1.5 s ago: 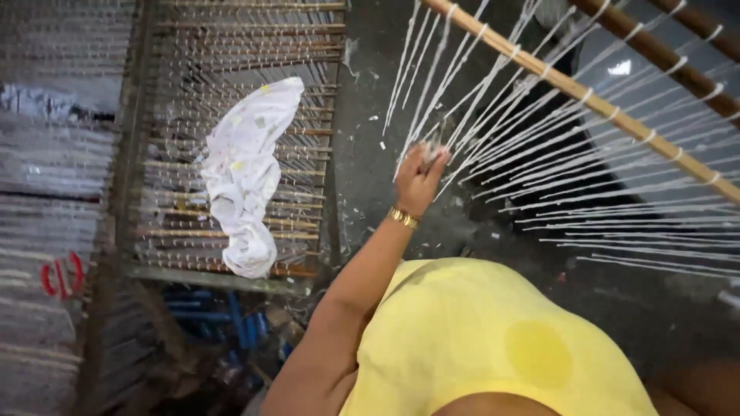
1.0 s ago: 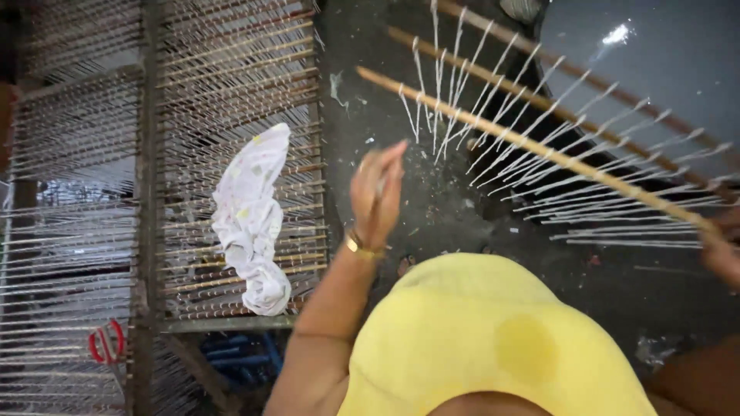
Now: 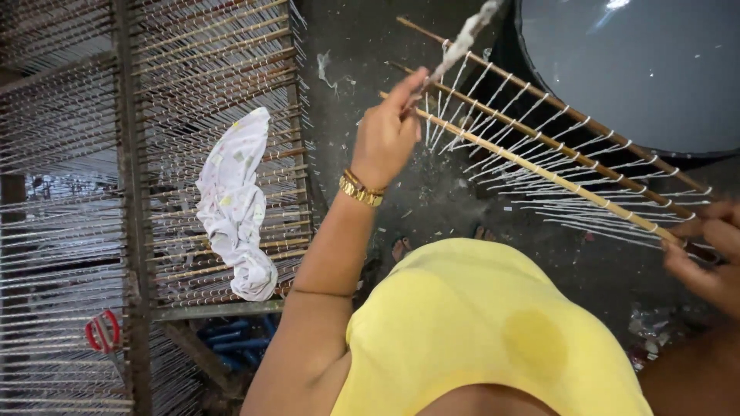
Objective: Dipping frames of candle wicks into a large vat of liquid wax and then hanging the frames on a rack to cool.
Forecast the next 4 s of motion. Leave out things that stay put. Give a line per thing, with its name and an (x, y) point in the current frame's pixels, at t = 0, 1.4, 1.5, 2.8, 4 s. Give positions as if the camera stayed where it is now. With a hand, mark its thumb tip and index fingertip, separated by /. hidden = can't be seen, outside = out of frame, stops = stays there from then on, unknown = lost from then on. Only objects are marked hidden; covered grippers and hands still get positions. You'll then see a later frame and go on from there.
bunch of three wooden rods with wicks (pale and brown): (546, 144) (534, 146) (535, 146) (535, 127) (541, 117)
wax-coated wooden stick: (457, 50) (556, 106) (567, 119) (643, 192) (600, 158)
left hand: (407, 112)/(425, 72) (462, 139)/(495, 101) (470, 144)/(504, 107) (530, 181)/(580, 141) (493, 160)/(535, 126)
right hand: (666, 248)/(678, 234) (654, 231)/(661, 223) (653, 231)/(660, 225) (644, 229)/(657, 229) (653, 226)/(669, 222)

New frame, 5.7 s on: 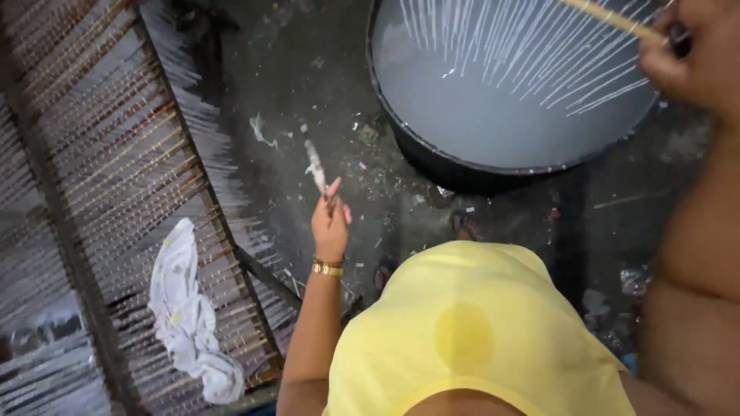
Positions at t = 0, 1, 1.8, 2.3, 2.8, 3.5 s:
bunch of three wooden rods with wicks (pale and brown): (538, 29) (518, 38) (535, 21) hidden hidden (524, 33)
wax-coated wooden stick: (317, 169) (372, 250) (359, 264) (363, 241) (363, 249) (369, 265)
left hand: (338, 200)/(339, 180) (375, 279)/(372, 274) (363, 290)/(362, 285) (366, 268)/(366, 263) (366, 277)/(364, 272) (373, 291)/(372, 287)
right hand: (667, 49)/(672, 41) (579, 86)/(581, 77) (617, 39)/(623, 27) unknown

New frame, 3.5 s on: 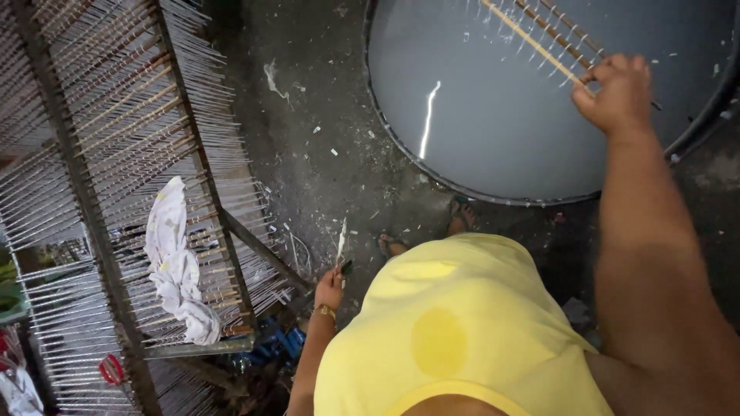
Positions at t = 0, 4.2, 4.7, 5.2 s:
left hand: (340, 271)/(341, 266) (216, 338)/(228, 336) (217, 340)/(230, 335) (211, 340)/(224, 335)

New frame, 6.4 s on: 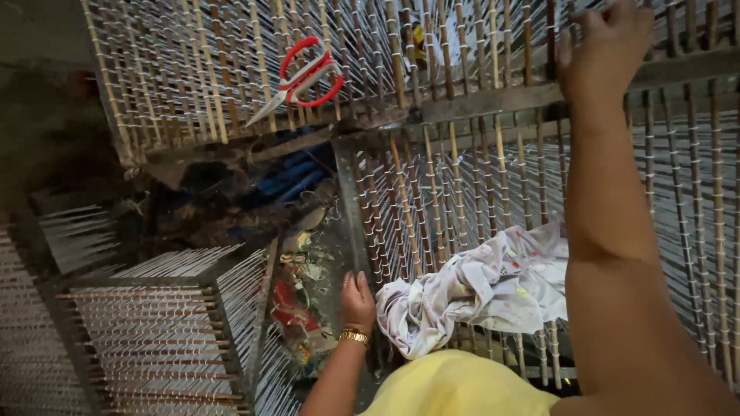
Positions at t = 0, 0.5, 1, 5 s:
left hand: (360, 276)/(356, 270) (361, 274)/(358, 269) (362, 272)/(364, 271) (497, 41)/(485, 57)

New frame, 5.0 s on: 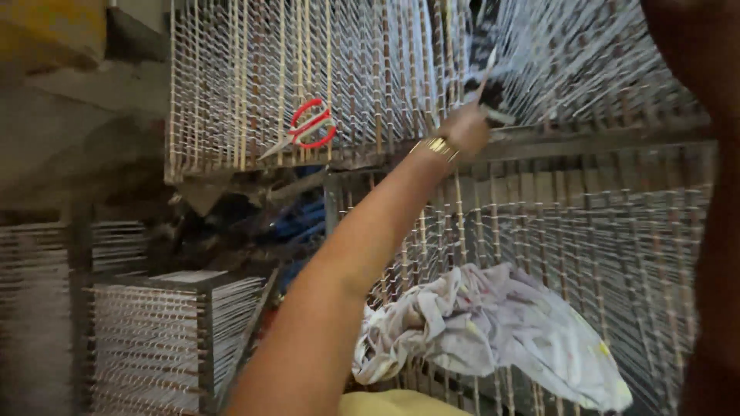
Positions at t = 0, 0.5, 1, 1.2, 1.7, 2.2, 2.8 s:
wax-coated wooden stick: (487, 74) (405, 287) outside outside outside outside outside
left hand: (464, 110)/(454, 121) (331, 349)/(354, 331) outside outside outside outside outside

